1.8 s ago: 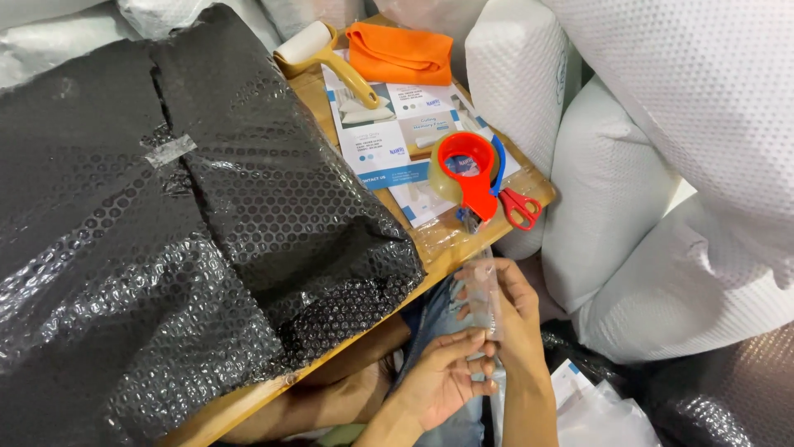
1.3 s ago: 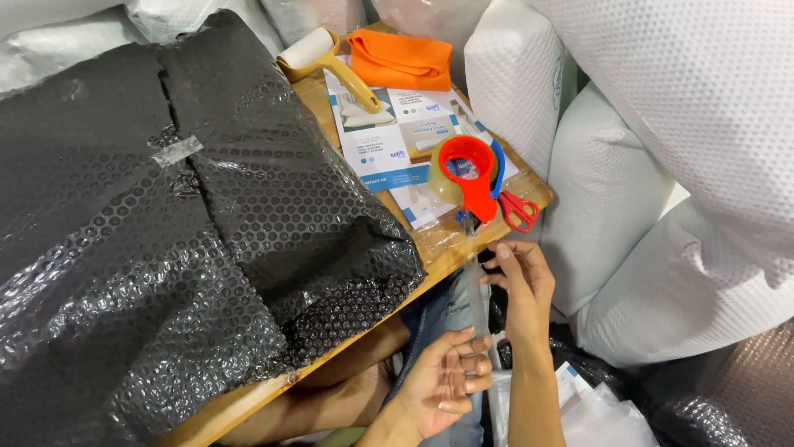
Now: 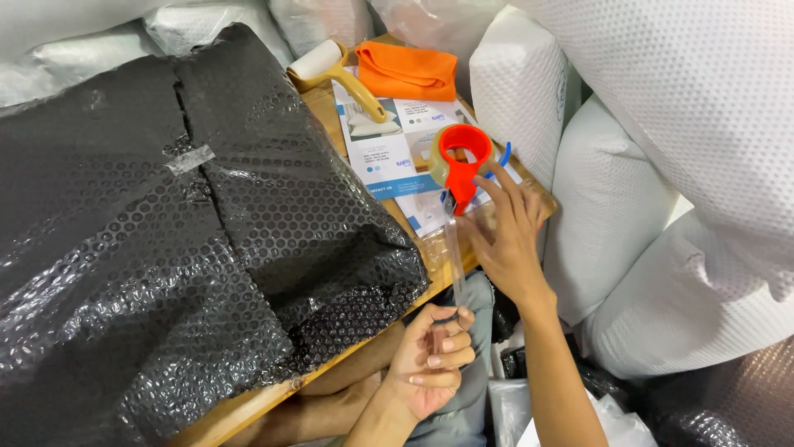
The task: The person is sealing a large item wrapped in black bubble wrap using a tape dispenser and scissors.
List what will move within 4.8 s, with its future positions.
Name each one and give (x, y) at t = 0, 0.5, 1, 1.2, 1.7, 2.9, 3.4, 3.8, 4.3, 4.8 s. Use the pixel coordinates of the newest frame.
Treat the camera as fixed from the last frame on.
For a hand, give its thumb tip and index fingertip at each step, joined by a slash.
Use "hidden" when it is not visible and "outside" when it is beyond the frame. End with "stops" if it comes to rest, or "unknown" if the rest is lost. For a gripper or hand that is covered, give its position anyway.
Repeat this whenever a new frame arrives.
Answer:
left hand: (443, 312)/(457, 313) (445, 312)/(463, 317) (452, 336)/(465, 322) (480, 334)/(445, 307) (455, 319)/(446, 306) (423, 311)/(419, 306) (412, 311)/(408, 305) (410, 312)/(403, 301) (416, 318)/(394, 297) (429, 325)/(418, 294)
right hand: (458, 221)/(477, 177) (471, 296)/(475, 294) (469, 301)/(472, 293) (468, 299)/(473, 291) (462, 292)/(465, 292) (472, 221)/(470, 180) stops

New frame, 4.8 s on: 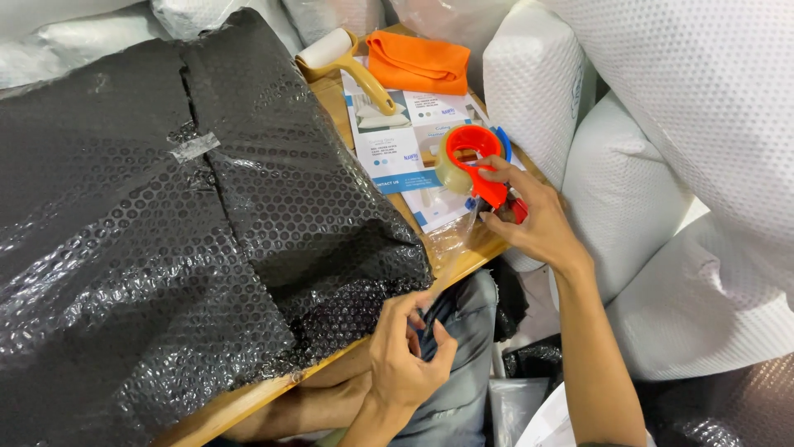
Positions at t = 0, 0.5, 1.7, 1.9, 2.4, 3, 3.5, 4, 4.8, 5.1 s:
left hand: (437, 327)/(427, 295) (485, 222)/(460, 212) (478, 212)/(472, 217) (489, 216)/(473, 217) (468, 277)/(456, 284) (439, 293)/(435, 290) (466, 306)/(460, 309) (445, 302)/(440, 297) (432, 301)/(426, 294) (450, 312)/(445, 305)

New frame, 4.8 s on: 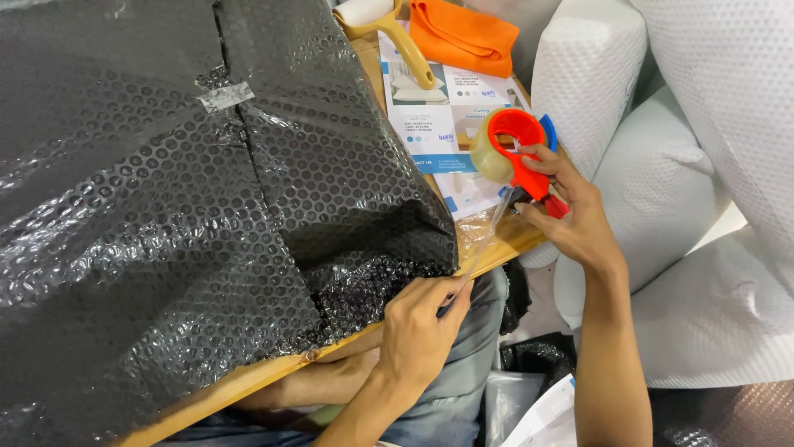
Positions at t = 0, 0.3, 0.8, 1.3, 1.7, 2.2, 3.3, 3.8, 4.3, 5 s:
red tape dispenser with clear tape: (512, 149) (514, 151) (515, 152) (512, 152) (512, 152) (506, 147) (537, 179) (516, 189) (486, 185) (487, 180)
left hand: (466, 294)/(463, 286) (485, 308)/(483, 299) (509, 313)/(499, 316) (515, 315)/(500, 318) (536, 334)/(503, 303) (494, 226)/(503, 180) (532, 167)/(521, 163) (519, 185)/(509, 174) (491, 190)/(492, 176) (498, 180)/(498, 168)
right hand: (522, 215)/(525, 168) (522, 216)/(524, 169) (522, 216)/(524, 168) (506, 221)/(524, 226) (516, 224)/(523, 224) (525, 216)/(528, 219) (610, 200)/(612, 204) (570, 226)/(578, 220) (552, 237)/(553, 220) (559, 239)/(560, 222)

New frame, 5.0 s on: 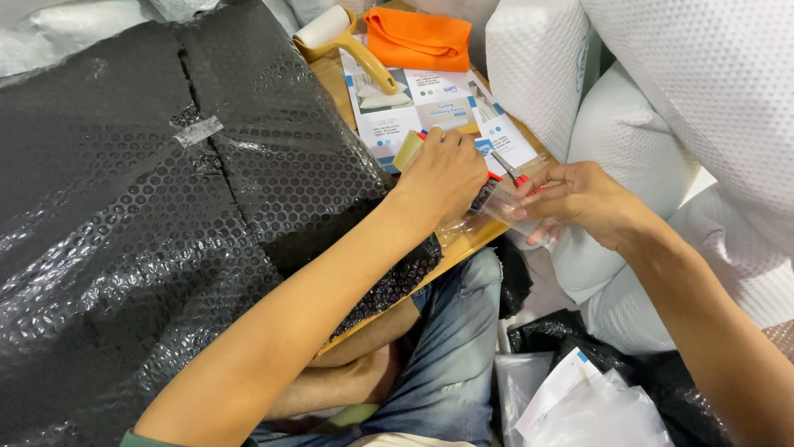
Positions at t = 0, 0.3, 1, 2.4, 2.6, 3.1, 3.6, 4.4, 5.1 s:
red tape dispenser with clear tape: (453, 170) (452, 169) (451, 170) (450, 169) (450, 168) (451, 167) (453, 169) (481, 157) (490, 154)
left hand: (463, 168)/(461, 157) (462, 173)/(460, 159) (463, 185)/(461, 158) (459, 175)/(458, 169) (458, 176)/(458, 169) (459, 179)/(457, 169) (461, 181)/(460, 169) (466, 174)/(471, 147) (455, 168)/(481, 150)
right hand: (523, 213)/(525, 198) (518, 216)/(521, 192) (517, 221)/(516, 190) (522, 233)/(514, 198) (522, 235)/(515, 197) (523, 235)/(518, 199) (521, 233)/(518, 200) (539, 223)/(544, 212) (499, 267)/(506, 224)

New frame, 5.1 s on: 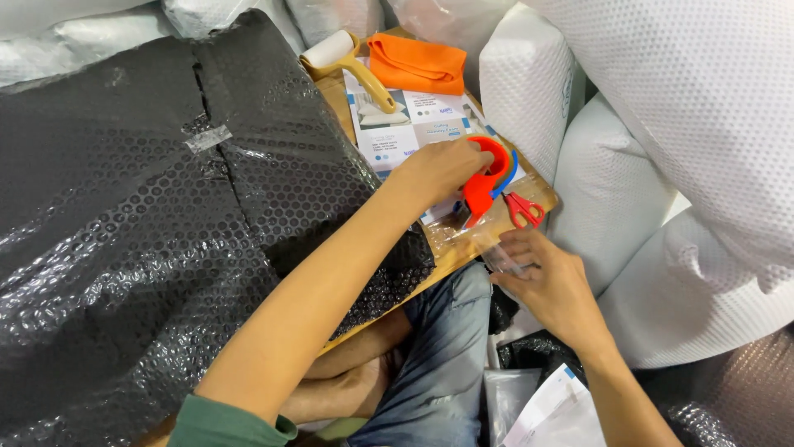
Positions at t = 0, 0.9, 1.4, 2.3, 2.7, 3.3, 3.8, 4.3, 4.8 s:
red tape dispenser with clear tape: (485, 171) (501, 170) (493, 169) stops
red-handled scissors: (517, 205) (517, 205) (517, 205) (517, 205) (527, 208) (552, 206) (534, 306) (477, 312) (466, 308)
left hand: (451, 184)/(476, 167) (487, 168)/(491, 159) (482, 343)/(467, 289) (464, 319)/(463, 306) (459, 314)/(443, 322) (453, 310)/(441, 294) (447, 310)/(440, 298) (442, 308)/(436, 295) (440, 311)/(425, 290)
right hand: (493, 281)/(501, 239) (454, 297)/(462, 256) (472, 335)/(481, 278) (498, 305)/(498, 263) (537, 229)/(542, 216) (567, 223)/(570, 212) (542, 334)/(550, 328) (490, 344)/(475, 327) (473, 336)/(465, 318)

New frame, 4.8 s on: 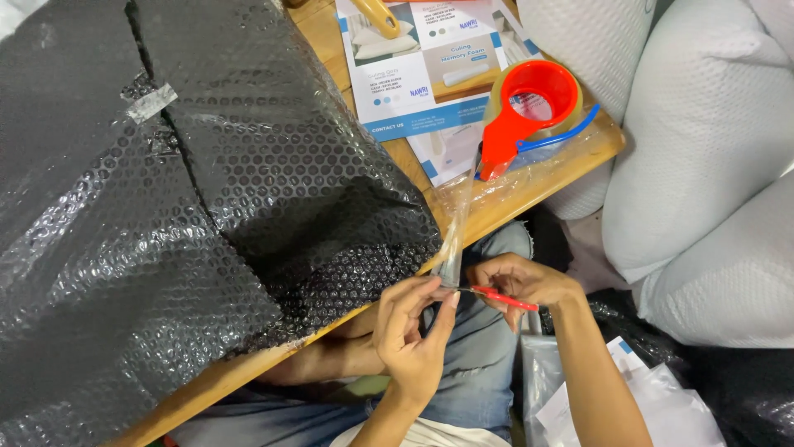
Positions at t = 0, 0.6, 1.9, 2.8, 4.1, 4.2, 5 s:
red-handled scissors: (493, 296) (489, 291) (487, 291) (489, 300) (476, 295) stops
left hand: (456, 302)/(437, 278) (452, 302)/(433, 281) (455, 302)/(437, 279) (455, 303)/(435, 279) (457, 307)/(436, 285) (458, 308)/(437, 294) (460, 309)/(438, 297)

